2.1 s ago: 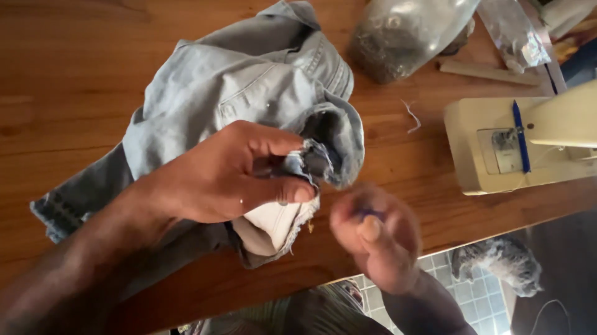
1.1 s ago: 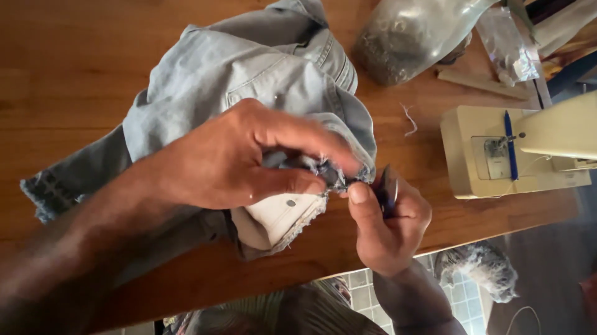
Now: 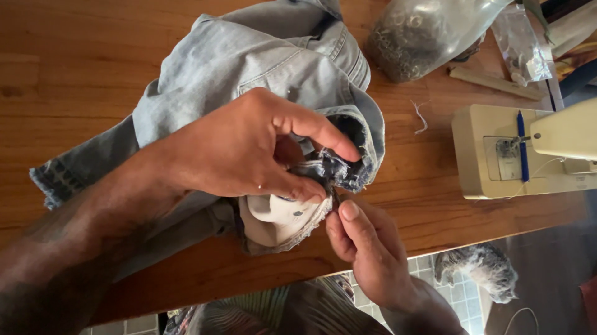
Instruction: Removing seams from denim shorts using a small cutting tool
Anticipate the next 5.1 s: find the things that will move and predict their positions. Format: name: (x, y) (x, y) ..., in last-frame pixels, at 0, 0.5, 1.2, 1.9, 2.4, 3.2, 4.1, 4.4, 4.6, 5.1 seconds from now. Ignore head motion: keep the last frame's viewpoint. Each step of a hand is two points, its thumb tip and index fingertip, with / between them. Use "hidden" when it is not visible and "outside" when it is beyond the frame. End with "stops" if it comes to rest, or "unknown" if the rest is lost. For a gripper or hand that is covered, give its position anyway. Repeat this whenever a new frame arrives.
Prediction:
light blue denim shorts: (257, 82) (257, 85) (260, 85) (259, 88) (258, 87) (257, 89) (259, 96) (259, 94) (260, 94) (265, 80)
blue-handled thread snips: (338, 205) (332, 196) (335, 204) (330, 198) (328, 199) (326, 196) (324, 197) (334, 197) (324, 198) (389, 194)
left hand: (323, 203)/(353, 163) (323, 204)/(354, 166) (323, 207)/(354, 168) (321, 212)/(354, 173) (320, 215)/(357, 173) (315, 218)/(353, 177) (312, 224)/(360, 181) (312, 226)/(361, 177) (310, 224)/(362, 177) (314, 206)/(353, 139)
right hand: (346, 203)/(346, 236) (341, 199)/(347, 235) (341, 208)/(350, 238) (337, 199)/(342, 235) (337, 205)/(339, 242) (337, 198)/(347, 235) (332, 197)/(334, 231) (341, 203)/(347, 236) (335, 198)/(343, 237) (352, 188)/(384, 148)

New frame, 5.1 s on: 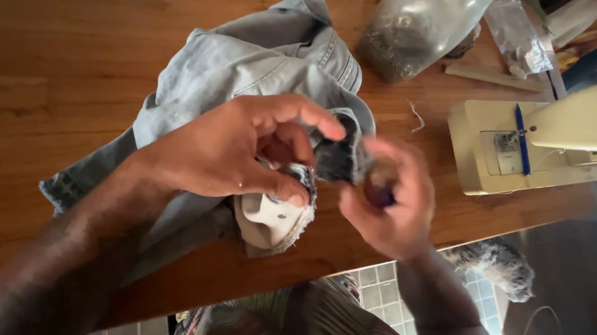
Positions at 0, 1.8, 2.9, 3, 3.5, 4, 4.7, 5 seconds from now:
light blue denim shorts: (257, 86) (202, 137) (266, 186) (276, 149) (274, 116) (263, 159) (278, 148) (222, 112)
blue-handled thread snips: (381, 191) hidden (450, 62) (439, 74) outside (359, 159) (389, 115) (328, 119)
right hand: (345, 186)/(373, 145) (408, 160)/(382, 140) (371, 100)/(367, 84) (373, 126)/(383, 94) outside (341, 129)/(337, 118) (355, 88)/(372, 84) (321, 124)/(318, 124)

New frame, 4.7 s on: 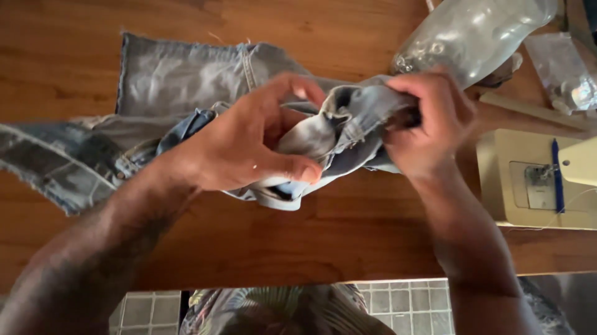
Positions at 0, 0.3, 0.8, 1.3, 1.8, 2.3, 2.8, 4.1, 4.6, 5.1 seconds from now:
light blue denim shorts: (298, 135) (256, 100) (254, 127) (223, 98) (234, 93) (228, 100) (243, 112) (221, 111) (221, 116) (221, 118)
blue-handled thread snips: (405, 118) (350, 121) (388, 152) (345, 134) (376, 139) (372, 117) (340, 115) (349, 188) (335, 183) (330, 182)
left hand: (315, 177)/(326, 104) (301, 185)/(329, 135) (292, 154)/(291, 113) (278, 132)/(297, 120) (292, 148)/(288, 123) (295, 160)/(299, 136) (306, 181)/(322, 149) (311, 173)/(292, 115) (308, 169)/(284, 124) (303, 165)/(286, 128)
right hand: (376, 92)/(392, 89) (343, 125)/(340, 124) (380, 158)/(374, 136) (332, 119)/(325, 115) (344, 126)/(357, 146) (353, 104)/(339, 111) (312, 113)/(322, 123) (323, 191)/(338, 165) (313, 176)/(325, 167) (308, 174)/(323, 172)

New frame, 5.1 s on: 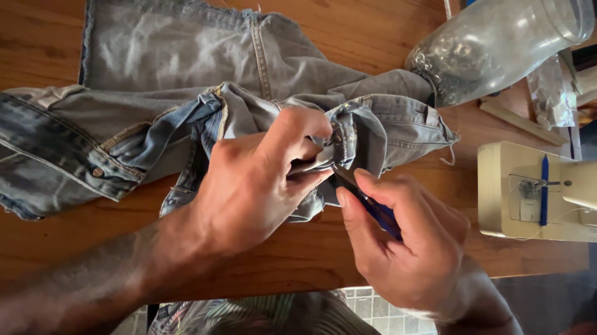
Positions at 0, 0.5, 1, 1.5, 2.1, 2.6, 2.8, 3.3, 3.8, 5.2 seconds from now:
light blue denim shorts: (238, 110) (241, 108) (249, 103) (252, 99) (250, 98) (249, 98) (250, 91) (257, 85) (263, 86) (273, 94)
blue-handled thread snips: (371, 203) (377, 200) (392, 137) (428, 152) (446, 137) (370, 124) (403, 107) (383, 174) (359, 162) (364, 166)
left hand: (326, 172)/(322, 132) (327, 171)/(318, 126) (339, 190)/(335, 116) (337, 161)/(319, 164) (338, 177)/(339, 175) (334, 178)/(340, 185) (330, 153)/(330, 160) (326, 137)/(328, 140) (323, 129)/(331, 124) (323, 132)/(327, 132)
right hand: (344, 189)/(364, 190) (349, 189)/(364, 182) (353, 153)/(358, 147) (376, 147)/(395, 146) (394, 137)/(408, 135) (351, 127)/(340, 131) (406, 127)/(375, 119) (365, 180)/(371, 162) (346, 166)/(353, 167) (353, 169)/(358, 175)

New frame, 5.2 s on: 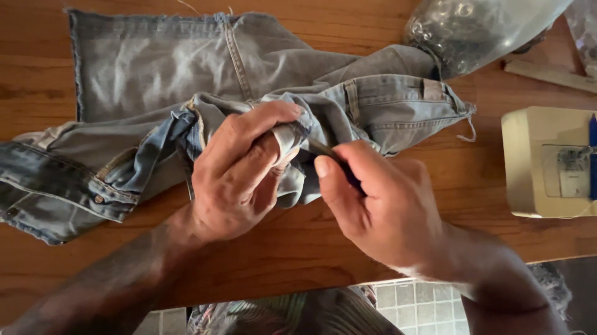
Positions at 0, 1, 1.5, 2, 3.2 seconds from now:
light blue denim shorts: (224, 104) (226, 103) (212, 104) (224, 104) (200, 112)
blue-handled thread snips: (340, 163) (325, 155) (337, 163) (333, 160) (357, 134)
left hand: (284, 135)/(291, 133) (284, 138)/(294, 133) (286, 134)/(290, 124) (286, 134)/(294, 137) (293, 171)/(274, 169)
right hand: (324, 169)/(336, 172) (317, 163)/(334, 171) (322, 167)/(332, 168) (321, 166)/(337, 168) (325, 153)/(320, 131)

